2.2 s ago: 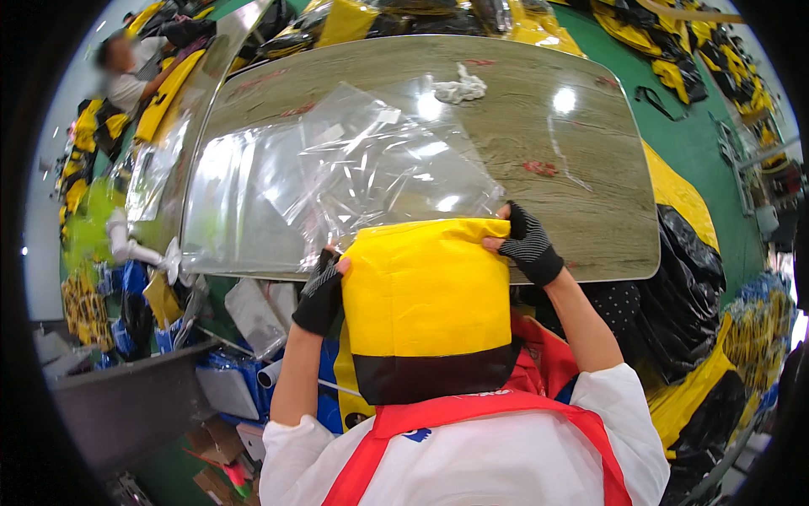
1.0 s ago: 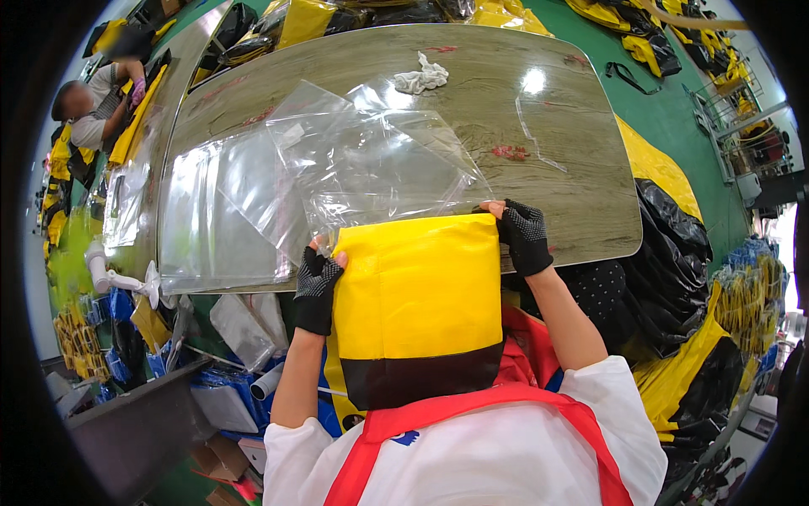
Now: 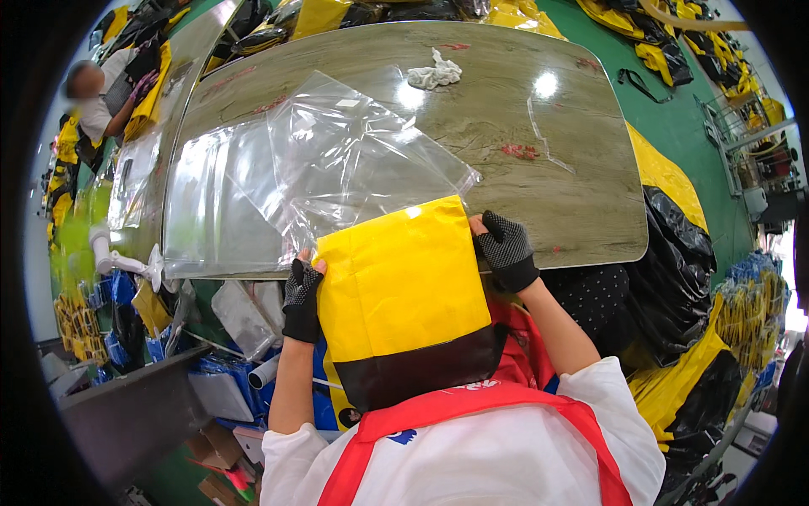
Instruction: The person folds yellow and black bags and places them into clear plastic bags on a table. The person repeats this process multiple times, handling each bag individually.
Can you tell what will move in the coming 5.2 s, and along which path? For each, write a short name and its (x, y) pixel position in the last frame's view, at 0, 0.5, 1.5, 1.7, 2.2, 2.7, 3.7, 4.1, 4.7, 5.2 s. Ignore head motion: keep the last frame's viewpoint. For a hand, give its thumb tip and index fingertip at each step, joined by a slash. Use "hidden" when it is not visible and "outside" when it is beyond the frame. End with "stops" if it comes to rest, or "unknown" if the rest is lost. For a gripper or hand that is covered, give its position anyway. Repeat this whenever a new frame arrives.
folded yellow and black bag: (407, 301) (416, 307) (430, 302) (442, 303) (469, 300) (486, 313) (463, 297) (484, 310) (468, 306) (484, 310)
clear plastic bag: (377, 177) (388, 175) (405, 170) (415, 173) (477, 189) (485, 189) (470, 215) (498, 237) (482, 249) (485, 263)
left hand: (319, 264)/(314, 250) (346, 268)/(342, 259) (346, 262)/(349, 253) (382, 291)/(373, 277) (403, 312)/(386, 293) (430, 332)/(424, 303) (398, 248)/(377, 227) (415, 348)/(415, 311) (408, 263)/(405, 247) (425, 243)/(428, 239)
right hand: (473, 223)/(470, 228) (488, 243)/(482, 234) (484, 309)/(480, 294) (500, 307)/(492, 283) (518, 322)/(516, 311) (543, 317)/(536, 296) (512, 312)/(509, 291) (546, 308)/(539, 281) (525, 315)/(515, 303) (544, 281)/(531, 273)

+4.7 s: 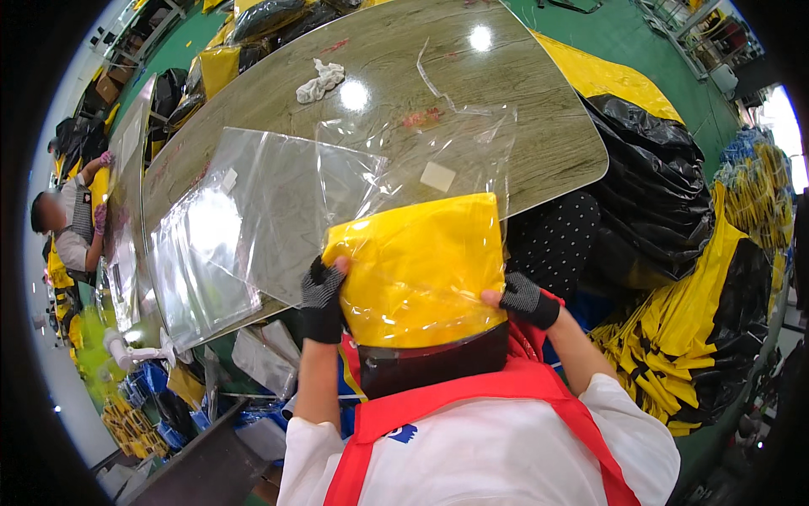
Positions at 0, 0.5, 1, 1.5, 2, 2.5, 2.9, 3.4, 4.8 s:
folded yellow and black bag: (422, 288) (435, 288) (430, 284) (365, 192) (394, 194) (369, 179) (397, 88) (392, 82) (435, 192)
clear plastic bag: (417, 228) (419, 242) (417, 248) (307, 175) (353, 191) (311, 190) (354, 67) (339, 71) (424, 199)
left hand: (347, 267)/(346, 252) (352, 244)/(363, 237) (394, 341)/(388, 311) (403, 277)/(397, 262) (416, 225)/(405, 174) (562, 239)/(566, 183) (424, 224)/(406, 186) (433, 243)/(425, 209) (232, 214)/(258, 182)
right hand: (484, 280)/(476, 269) (487, 239)/(476, 234) (491, 340)/(490, 290) (496, 286)/(505, 156) (463, 245)/(485, 153) (485, 208)/(484, 159) (543, 137)/(525, 114) (519, 165)/(518, 129) (553, 135)/(547, 135)

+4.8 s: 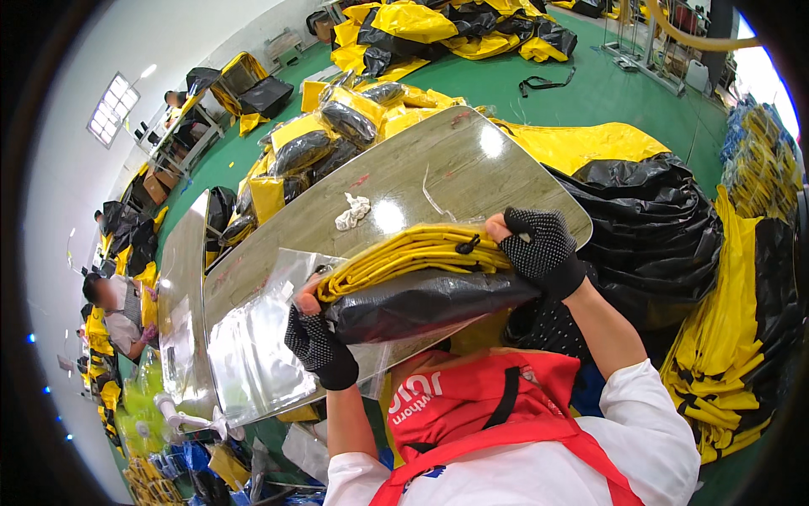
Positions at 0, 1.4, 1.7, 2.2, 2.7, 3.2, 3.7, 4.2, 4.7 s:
folded yellow and black bag: (423, 281) (409, 286) (425, 333) (436, 352) (424, 332) (430, 341) (406, 334) (402, 329) (406, 321)
clear plastic bag: (417, 286) (395, 271) (418, 319) (431, 336) (417, 321) (423, 327) (400, 322) stops
thin sealing tape liner strip: hidden (422, 174) (403, 235) (419, 249) (400, 249) (400, 249) (368, 262) (404, 233) (494, 104)
left hand: (303, 298)/(316, 284) (189, 276)/(222, 264) (321, 263)/(336, 266) (395, 312)/(361, 287) (421, 315)/(408, 286) (359, 283)/(340, 288) (336, 283)/(342, 280) (306, 285)/(316, 285) (333, 345)/(340, 343)
right hand: (496, 225)/(497, 226) (533, 135)/(533, 144) (453, 204)/(449, 217) (453, 246)/(451, 246) (420, 319)/(421, 284) (405, 299)/(416, 283) (339, 275)/(342, 272) (435, 184)/(438, 188) (485, 286)/(468, 280)

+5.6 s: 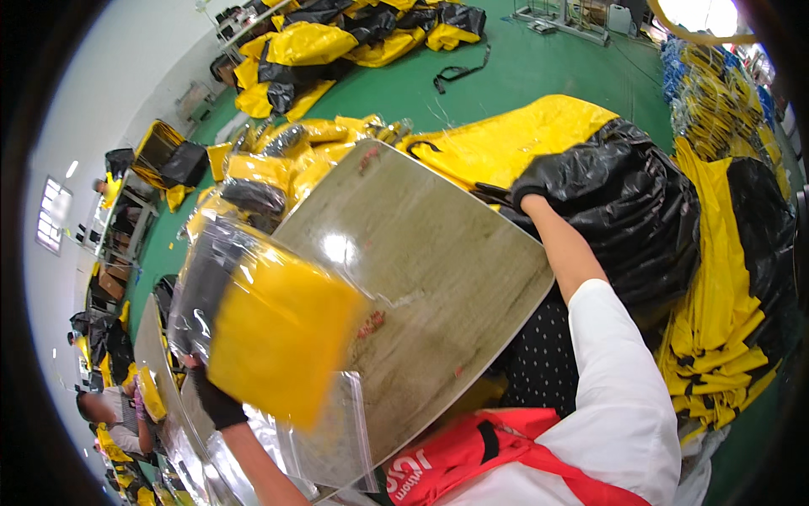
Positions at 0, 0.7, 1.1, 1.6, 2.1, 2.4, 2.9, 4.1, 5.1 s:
folded yellow and black bag: (268, 323) (224, 273) hidden hidden hidden hidden hidden hidden hidden
clear plastic bag: (263, 319) (224, 273) hidden hidden hidden hidden hidden hidden hidden
yellow and black bag with straps: (575, 164) (546, 261) (441, 320) (374, 362) (368, 357) (370, 343) (357, 345) (393, 394) (405, 401)
left hand: (212, 362)/(220, 353) (348, 262)/(357, 265) (246, 414)/(244, 401) (260, 404)/(250, 404) (251, 386)/(242, 383) (243, 399)/(234, 394) (368, 380)/(341, 349) (235, 479)/(218, 470) (371, 426)/(357, 400)
right hand: (510, 180)/(518, 171) (613, 371)/(612, 363) (542, 279)/(536, 256) (549, 191)/(549, 185) (526, 207)/(524, 194) (523, 185)/(537, 166) (363, 197)/(356, 130) (497, 405)/(474, 387) (503, 404)/(484, 379)

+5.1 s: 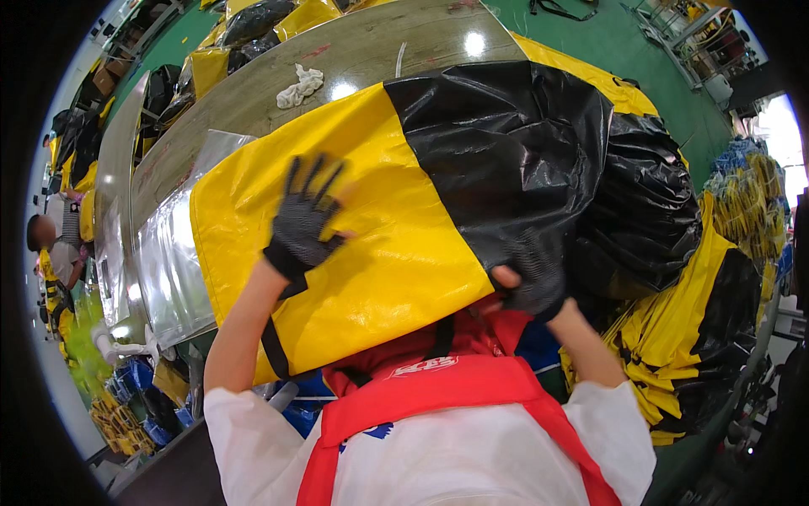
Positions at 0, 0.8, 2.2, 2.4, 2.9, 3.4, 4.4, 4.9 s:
yellow and black bag with straps: (411, 209) (398, 188) (399, 178) (412, 182) (415, 175) (416, 182) (333, 181) (330, 197)
left hand: (346, 231)/(348, 192) (305, 250)/(308, 223) (262, 224)/(242, 192) (267, 225)/(247, 192) (438, 181)/(429, 128) (431, 180)/(427, 132) (393, 162)/(404, 142) (201, 250)/(213, 244)
right hand: (496, 270)/(499, 228) (427, 131)/(428, 127) (576, 97)/(584, 108) (569, 114)/(574, 120) (574, 106)/(579, 105) (582, 121)/(586, 132) (414, 196)/(399, 173) (313, 226)/(297, 186)

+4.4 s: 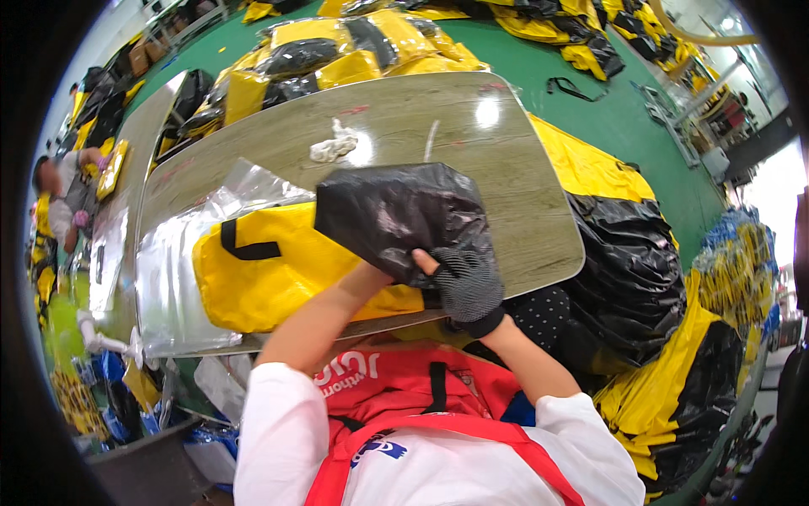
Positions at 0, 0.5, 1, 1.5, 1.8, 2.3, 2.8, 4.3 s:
yellow and black bag with straps: (360, 247) (348, 258) (346, 260) (416, 236) (422, 239) (434, 242) (451, 286) (430, 315)
clear plastic bag: hidden (296, 254) (296, 254) (296, 254) (296, 254) (296, 254) (296, 254) (258, 265)
left hand: (415, 238)/(427, 220) (212, 276)/(222, 272) (226, 294)/(236, 272) (461, 216)/(441, 185) (468, 226)/(481, 198) (455, 210)/(480, 188) (418, 233)/(429, 221) (307, 295)/(313, 274)
right hand: (433, 274)/(424, 252) (332, 283)/(324, 243) (334, 275)/(319, 251) (361, 290)/(358, 264) (359, 286)/(358, 260) (441, 265)/(462, 225) (513, 284)/(513, 271) (491, 324)/(478, 296)

